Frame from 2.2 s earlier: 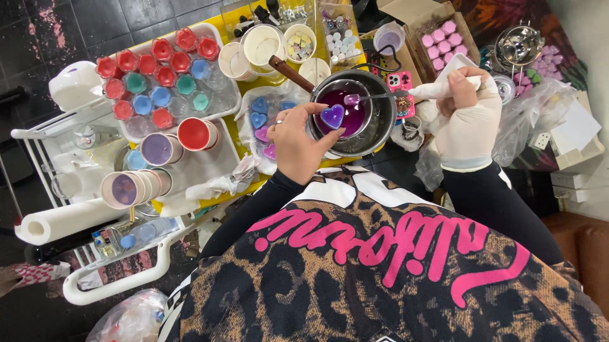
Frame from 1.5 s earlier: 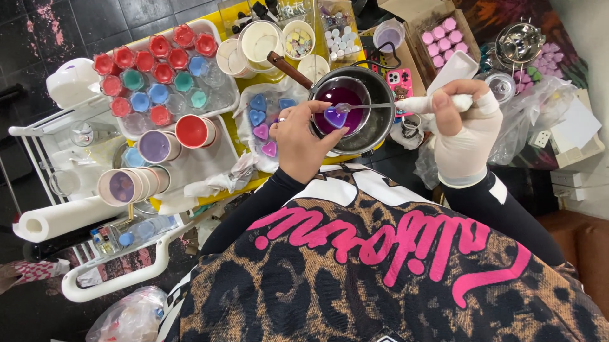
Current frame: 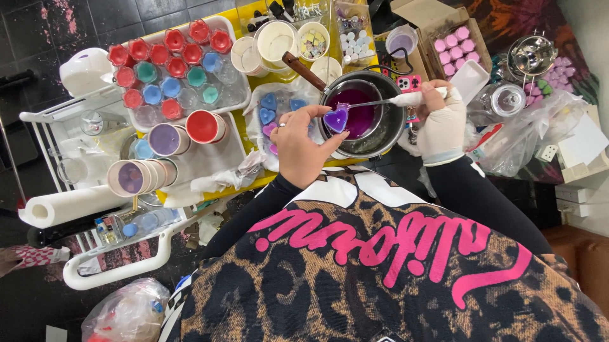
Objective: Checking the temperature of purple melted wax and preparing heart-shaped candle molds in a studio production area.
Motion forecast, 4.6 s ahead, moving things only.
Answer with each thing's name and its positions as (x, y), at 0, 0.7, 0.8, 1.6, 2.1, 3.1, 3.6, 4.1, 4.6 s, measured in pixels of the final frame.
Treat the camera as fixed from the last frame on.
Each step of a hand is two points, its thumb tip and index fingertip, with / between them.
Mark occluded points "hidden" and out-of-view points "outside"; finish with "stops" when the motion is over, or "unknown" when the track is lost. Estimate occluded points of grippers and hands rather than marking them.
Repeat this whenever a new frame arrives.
purple heart-shaped mold: (336, 120) (351, 120) (352, 119) (347, 123) (347, 123) (336, 123) (341, 124) stops
metal spoon with white wrapped handle: (392, 101) (416, 99) (414, 102) (409, 115) (414, 111) (385, 105) (412, 92) (409, 98) (416, 95)
left hand: (344, 136)/(327, 112) (357, 135)/(331, 94) (357, 137)/(331, 94) (352, 139)/(323, 94) (353, 137)/(322, 94) (343, 139)/(312, 97) (348, 140)/(318, 100) stops
right hand: (428, 86)/(429, 88) (465, 83)/(467, 83) (461, 86)/(464, 86) (444, 110)/(448, 109) (457, 103)/(460, 103) (416, 90)/(417, 91) (454, 78)/(457, 80) (451, 83)/(453, 84) (464, 79)/(464, 81)

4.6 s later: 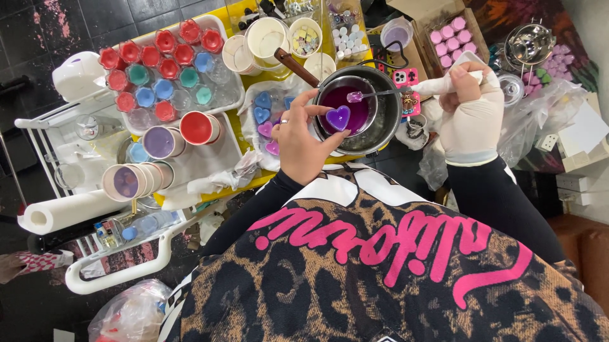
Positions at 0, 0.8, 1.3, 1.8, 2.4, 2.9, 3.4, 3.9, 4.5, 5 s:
metal spoon with white wrapped handle: (412, 88) (409, 114) (398, 102) (385, 103) (411, 99) (406, 111) (417, 98) (385, 103) (403, 88) (409, 103)
left hand: (345, 133)/(314, 92) (348, 134)/(321, 91) (342, 136)/(325, 103) (336, 137)/(319, 112) (345, 133)/(330, 109) (349, 135)/(333, 109) (347, 134)/(329, 103) (345, 133)/(326, 100) (343, 133)/(318, 98) (350, 132)/(326, 94)
right hand: (460, 70)/(461, 72) (449, 114)/(452, 113) (430, 94)/(432, 92) (419, 87)/(419, 90) (459, 83)/(462, 82) (444, 104)/(446, 103) (453, 97)/(456, 96) (411, 90)/(413, 87) (443, 72)/(444, 74) (454, 91)/(456, 92)

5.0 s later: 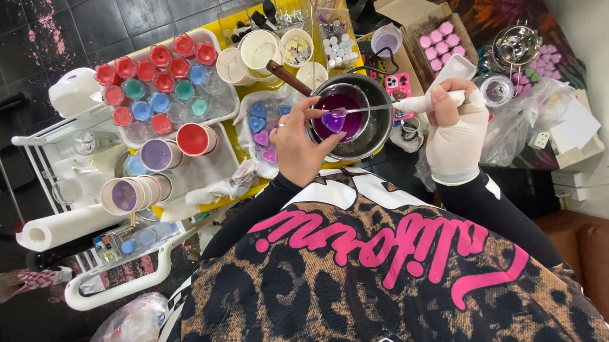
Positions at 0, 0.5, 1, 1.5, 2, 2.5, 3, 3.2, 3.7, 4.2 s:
metal spoon with white wrapped handle: (397, 105) (395, 116) (395, 104) (374, 108) (395, 96) (394, 110) (388, 121) (400, 111) (371, 109) (382, 97)
right hand: (440, 93)/(442, 94) (429, 117)/(435, 119) (425, 99)/(427, 100) (403, 94)/(402, 96) (439, 81)/(438, 82) (434, 98)/(435, 98) (416, 125)/(425, 127) (433, 111)/(437, 114) (395, 99)/(396, 96) (419, 84)/(420, 84)

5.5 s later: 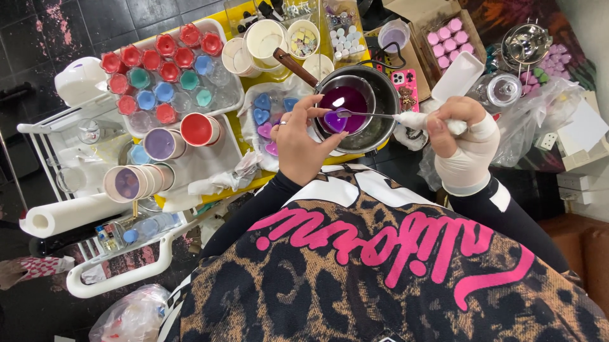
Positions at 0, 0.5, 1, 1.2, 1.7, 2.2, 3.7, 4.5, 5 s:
purple heart-shaped mold: (336, 121) (333, 118) (325, 117) (324, 117) (327, 119) (330, 121) (322, 116) stops
metal spoon with white wrapped handle: (400, 118) (413, 101) (380, 97) (378, 96) (397, 89) (396, 109) (372, 101) (403, 93) (393, 108)
left hand: (343, 136)/(319, 97) (342, 135)/(316, 97) (335, 133)/(307, 97) (334, 133)/(305, 97) (337, 134)/(309, 98) (339, 138)/(314, 98) (331, 132)/(302, 95) (333, 136)/(305, 97) (335, 136)/(307, 97)
right hand: (432, 118)/(438, 118) (449, 98)/(454, 97) (405, 84)/(406, 83) (410, 80)/(410, 80) (441, 73)/(442, 73) (439, 94)/(441, 92) (396, 94)/(398, 90) (449, 80)/(450, 80) (436, 98)/(438, 101)

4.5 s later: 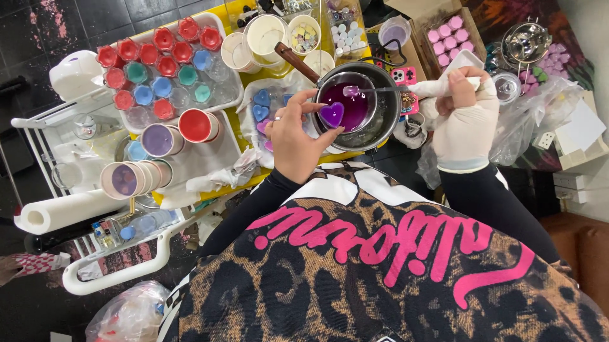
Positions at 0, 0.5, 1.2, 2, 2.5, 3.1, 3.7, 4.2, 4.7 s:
purple heart-shaped mold: (332, 114) (333, 115) (332, 116) (331, 115) (325, 114) (331, 113) (317, 113) stops
metal spoon with white wrapped handle: (412, 88) (402, 104) (396, 117) (408, 96) (385, 87) (409, 84) (412, 78) stops
left hand: (340, 131)/(313, 92) (342, 132)/(315, 92) (340, 132)/(314, 92) (339, 133)/(313, 93) (336, 130)/(306, 93) (340, 130)/(312, 90) (325, 130)/(297, 91) (324, 134)/(298, 94) (328, 135)/(304, 95)
right hand: (459, 75)/(460, 75) (446, 93)/(448, 97) (430, 123)/(434, 126) (446, 93)/(448, 94) (408, 89)/(416, 78) (429, 90)/(444, 65) (436, 78)/(453, 54) (457, 89)/(478, 72) (338, 136)/(355, 102)

